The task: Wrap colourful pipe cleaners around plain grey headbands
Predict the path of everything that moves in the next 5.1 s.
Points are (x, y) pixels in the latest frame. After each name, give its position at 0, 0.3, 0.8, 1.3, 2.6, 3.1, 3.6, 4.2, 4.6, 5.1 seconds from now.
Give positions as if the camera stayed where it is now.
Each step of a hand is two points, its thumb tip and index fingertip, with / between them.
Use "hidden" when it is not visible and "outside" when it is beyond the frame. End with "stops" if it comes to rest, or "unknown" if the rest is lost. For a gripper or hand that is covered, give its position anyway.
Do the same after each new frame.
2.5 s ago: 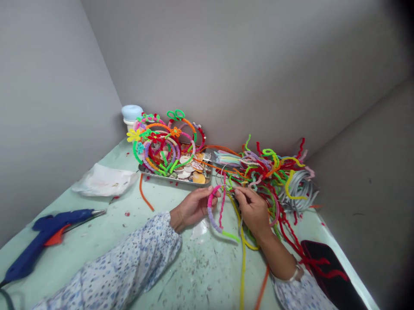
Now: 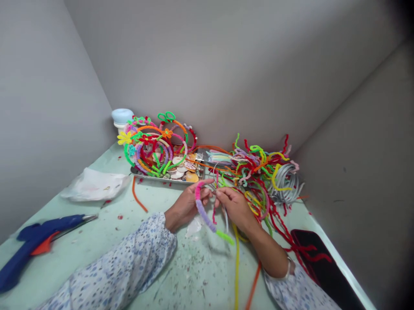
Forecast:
grey headband partly wrapped in pink, lilac and green: (203, 183) (208, 193) (207, 186) (218, 191) (213, 187) (217, 187) (218, 187) (219, 187) (219, 187) (221, 196)
long green pipe cleaner: hidden hidden hidden hidden hidden hidden hidden (266, 174) (265, 175) (317, 175)
left hand: (211, 190)/(213, 183) (211, 191)/(211, 191) (216, 197)/(212, 201) (212, 189)/(211, 196) (205, 186)/(206, 193) (205, 185)/(206, 193) (206, 185)/(205, 192) (206, 185)/(206, 192) (206, 187)/(207, 194) (210, 194)/(208, 201)
right hand: (219, 190)/(217, 199) (214, 195)/(211, 204) (233, 182)/(217, 184) (226, 194)/(221, 190) unknown

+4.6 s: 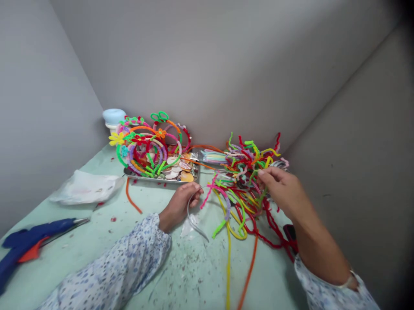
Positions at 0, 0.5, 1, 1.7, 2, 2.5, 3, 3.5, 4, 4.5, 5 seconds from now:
grey headband partly wrapped in pink, lilac and green: (211, 185) (213, 193) (200, 209) (208, 234) stops
long green pipe cleaner: (257, 172) (305, 170) (214, 178) (225, 185) (216, 190) (219, 225) (215, 232) (217, 238) (214, 241) (212, 240) (210, 188)
left hand: (201, 185)/(201, 192) (204, 193)/(202, 199) (196, 202)/(191, 204) (200, 188)/(209, 197) (188, 180)/(210, 189) (196, 185)/(199, 181) (199, 187)/(202, 184) (191, 180)/(194, 182) (193, 182)/(192, 184) (191, 178)/(195, 179) (208, 195)/(207, 201)
right hand: (260, 169)/(261, 179) (312, 152)/(306, 158) (225, 171)/(225, 174) (240, 166)/(238, 170) (222, 174)/(221, 177) (206, 196)/(205, 200) (207, 193)/(207, 198) (199, 203)/(201, 211) (197, 210)/(202, 221) (202, 207)/(203, 216) (216, 174)/(212, 180)

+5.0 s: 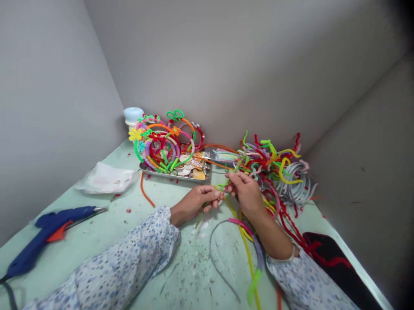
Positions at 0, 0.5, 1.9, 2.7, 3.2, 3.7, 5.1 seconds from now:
grey headband partly wrapped in pink, lilac and green: (231, 220) (231, 220) (233, 221) (231, 224) (210, 195) (219, 187) (218, 186)
long green pipe cleaner: (224, 187) (232, 185) (248, 180) (253, 230) (256, 231) (262, 224) (215, 250)
left hand: (222, 194)/(220, 200) (221, 192)/(227, 201) (226, 216)/(232, 220) (227, 230)/(224, 230) (200, 199)/(202, 194) (216, 191)/(220, 188) (217, 190)/(219, 188)
right hand: (230, 173)/(226, 179) (244, 170)/(240, 177) (260, 161)/(256, 168) (231, 184)/(222, 167) (231, 193)/(225, 183) (244, 180)/(239, 177) (228, 198)/(225, 204)

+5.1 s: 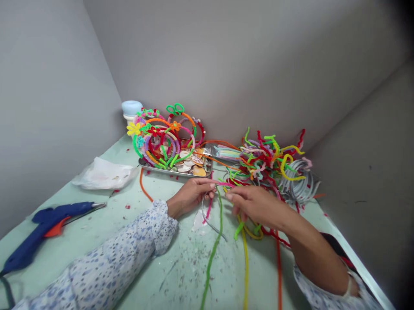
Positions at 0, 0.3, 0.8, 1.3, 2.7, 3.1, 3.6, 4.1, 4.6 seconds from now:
grey headband partly wrapped in pink, lilac and green: (219, 183) (221, 184) (219, 184) (218, 183) (220, 184) (221, 184) (221, 185) (222, 187) (227, 191)
long green pipe cleaner: (215, 247) (214, 248) (218, 248) (199, 247) (207, 244) (212, 244) (220, 183) (196, 138) (193, 145)
left hand: (217, 187)/(220, 185) (218, 187)/(221, 185) (219, 187)/(219, 182) (219, 185)/(217, 181) (219, 186)/(221, 185) (218, 186)/(223, 185) (218, 189)/(224, 188) (220, 190)/(224, 189) (222, 192)/(224, 193)
right hand: (229, 195)/(225, 202) (227, 188)/(221, 182) (224, 187)/(221, 184) (224, 191)/(216, 187) (227, 189)/(221, 188) (226, 189)/(222, 186) (225, 185)/(226, 188) stops

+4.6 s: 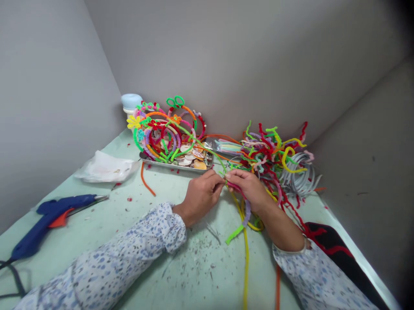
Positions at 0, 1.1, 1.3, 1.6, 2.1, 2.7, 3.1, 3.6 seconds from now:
grey headband partly wrapped in pink, lilac and green: (228, 183) (236, 188) (238, 188) (239, 188) (239, 190) (231, 180) (228, 179) (228, 178)
long green pipe cleaner: (194, 138) (197, 156) (197, 159) (196, 160) (191, 169) (195, 160) (195, 159) (196, 166)
left hand: (223, 184)/(225, 186) (228, 190)/(235, 188) (228, 190)/(237, 187) (230, 192)/(238, 188) (232, 193)/(240, 188) (225, 180)/(228, 181) stops
right hand: (226, 176)/(226, 180) (231, 182)/(233, 185) (232, 182)/(236, 186) (232, 183)/(235, 186) (233, 185)/(235, 186) (230, 175)/(228, 179) (233, 179)/(228, 179) (233, 179)/(228, 179)

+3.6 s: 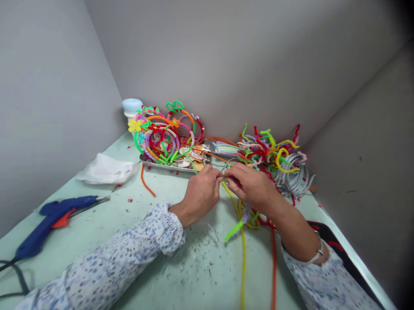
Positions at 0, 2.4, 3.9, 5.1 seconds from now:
grey headband partly wrapped in pink, lilac and green: (224, 179) (226, 190) (222, 187) (213, 182)
long green pipe cleaner: (194, 167) (184, 185) (173, 198) (185, 209)
left hand: (220, 178)/(224, 179) (222, 186)/(221, 185) (217, 180)/(218, 181) (213, 183)/(213, 183)
right hand: (230, 179)/(225, 180) (222, 184)/(223, 188) (218, 181)/(218, 183) (216, 184)/(215, 184)

